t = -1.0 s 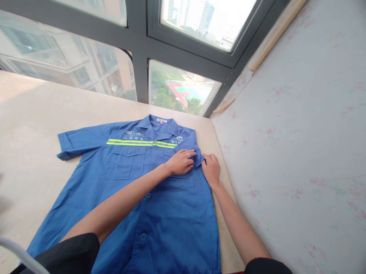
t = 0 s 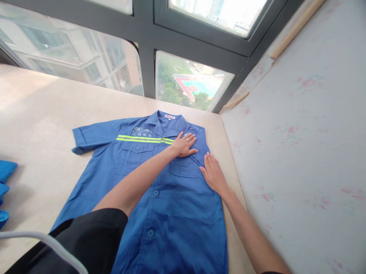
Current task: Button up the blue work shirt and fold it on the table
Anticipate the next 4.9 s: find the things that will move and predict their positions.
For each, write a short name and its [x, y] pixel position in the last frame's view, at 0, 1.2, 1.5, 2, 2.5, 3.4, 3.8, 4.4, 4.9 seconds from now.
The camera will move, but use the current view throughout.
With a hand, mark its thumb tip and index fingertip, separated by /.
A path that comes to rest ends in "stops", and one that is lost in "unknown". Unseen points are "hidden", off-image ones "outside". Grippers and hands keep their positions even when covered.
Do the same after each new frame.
blue work shirt with reflective stripes: [156, 186] [159, 177] [160, 175] [162, 177] [163, 175] [162, 182] [160, 183] [156, 190] [156, 189]
right hand: [200, 168]/[204, 156] [131, 154]/[130, 144] [120, 147]/[120, 140] [135, 137]/[130, 138] [124, 128]/[122, 121] [129, 129]/[130, 122] [132, 126]/[129, 122] [122, 161]/[119, 157] [134, 157]/[133, 158]

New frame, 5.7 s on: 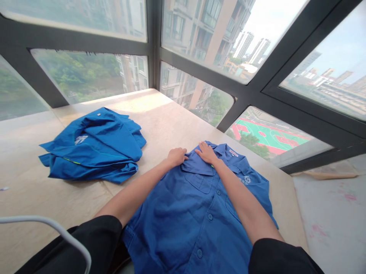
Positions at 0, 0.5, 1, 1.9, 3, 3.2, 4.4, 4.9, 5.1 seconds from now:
blue work shirt with reflective stripes: [209, 207] [210, 210] [210, 210] [210, 210] [210, 210] [210, 210] [221, 216] [222, 215] [224, 223]
left hand: [187, 158]/[186, 153] [186, 154]/[190, 146] [204, 161]/[203, 151] [207, 156]/[204, 146] [179, 245]/[192, 215] [166, 262]/[185, 227] [169, 263]/[175, 253] [158, 254]/[171, 246] [155, 251]/[166, 241]
right hand: [196, 150]/[198, 142] [199, 149]/[201, 142] [207, 151]/[205, 145] [241, 192]/[247, 184] [249, 202]/[254, 194] [233, 220]/[239, 209] outside outside outside

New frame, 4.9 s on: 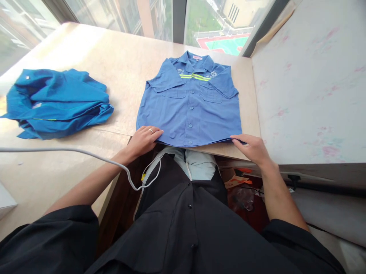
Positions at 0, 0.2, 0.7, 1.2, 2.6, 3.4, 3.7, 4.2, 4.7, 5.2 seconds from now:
blue work shirt with reflective stripes: [190, 103] [189, 103] [191, 105] [197, 90] [191, 87] [191, 96] [190, 97] [193, 95] [192, 100] [191, 93]
left hand: [155, 139]/[163, 134] [148, 133]/[154, 128] [150, 121]/[152, 124] [162, 64]/[146, 72] [163, 38]/[159, 48] [174, 58]/[169, 63] [170, 63]/[168, 68] [188, 70]/[187, 66] [187, 75]/[186, 76] [180, 65]/[181, 68]
right hand: [234, 140]/[229, 138] [238, 137]/[233, 135] [248, 128]/[247, 131] [272, 72]/[267, 91] [238, 54]/[245, 69] [221, 69]/[227, 79] [222, 72]/[226, 81] [225, 70]/[226, 79] [209, 79]/[211, 81] [213, 68]/[214, 75]

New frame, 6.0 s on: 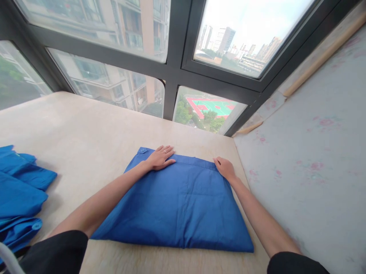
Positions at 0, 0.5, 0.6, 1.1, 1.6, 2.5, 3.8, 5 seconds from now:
blue work shirt with reflective stripes: [180, 201] [176, 199] [176, 199] [176, 199] [176, 199] [176, 199] [174, 241] [171, 236]
left hand: [175, 161]/[176, 152] [181, 164]/[180, 153] [180, 166]/[179, 155] [164, 163]/[162, 152] [156, 175]/[160, 167] [138, 213]/[146, 191] [113, 228]/[114, 226] outside/[122, 273]
right hand: [214, 159]/[217, 165] [190, 162]/[189, 153] [182, 165]/[181, 156] [202, 170]/[205, 160] [197, 177]/[199, 165] [220, 226]/[220, 206] [212, 233]/[212, 213] [142, 178]/[143, 168]

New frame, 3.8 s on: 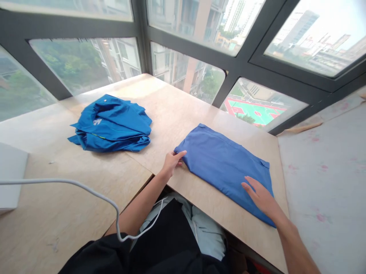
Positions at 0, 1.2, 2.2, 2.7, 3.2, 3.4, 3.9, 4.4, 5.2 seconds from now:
blue work shirt with reflective stripes: [224, 166] [221, 164] [226, 165] [230, 165] [226, 168] [225, 167] [232, 169] [229, 170] [227, 192]
left hand: [186, 151]/[184, 153] [199, 179]/[203, 160] [253, 198]/[257, 193] [252, 208]/[262, 206] [245, 212]/[249, 210] [243, 212]/[255, 210] [208, 181]/[220, 166] [198, 175]/[210, 176] [228, 166]/[224, 151]
right hand: [243, 184]/[242, 178] [200, 135]/[201, 129] [238, 147]/[239, 145] [248, 148]/[248, 147] [248, 158]/[247, 157] [248, 158]/[251, 155] [234, 156]/[242, 149] [234, 160]/[240, 155] [235, 180]/[236, 167]

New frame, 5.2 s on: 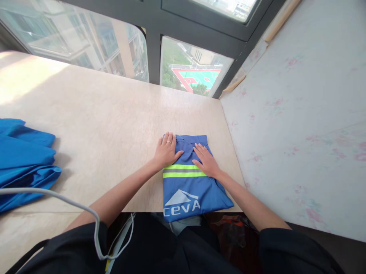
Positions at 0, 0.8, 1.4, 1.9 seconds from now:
blue work shirt with reflective stripes: [190, 177] [190, 181] [191, 179] [210, 171]
left hand: [183, 151]/[175, 136] [187, 147]/[185, 137] [184, 145]/[183, 136] [199, 189]/[193, 167]
right hand: [193, 161]/[192, 148] [187, 145]/[186, 137] [198, 147]/[199, 139] [219, 145]/[219, 137]

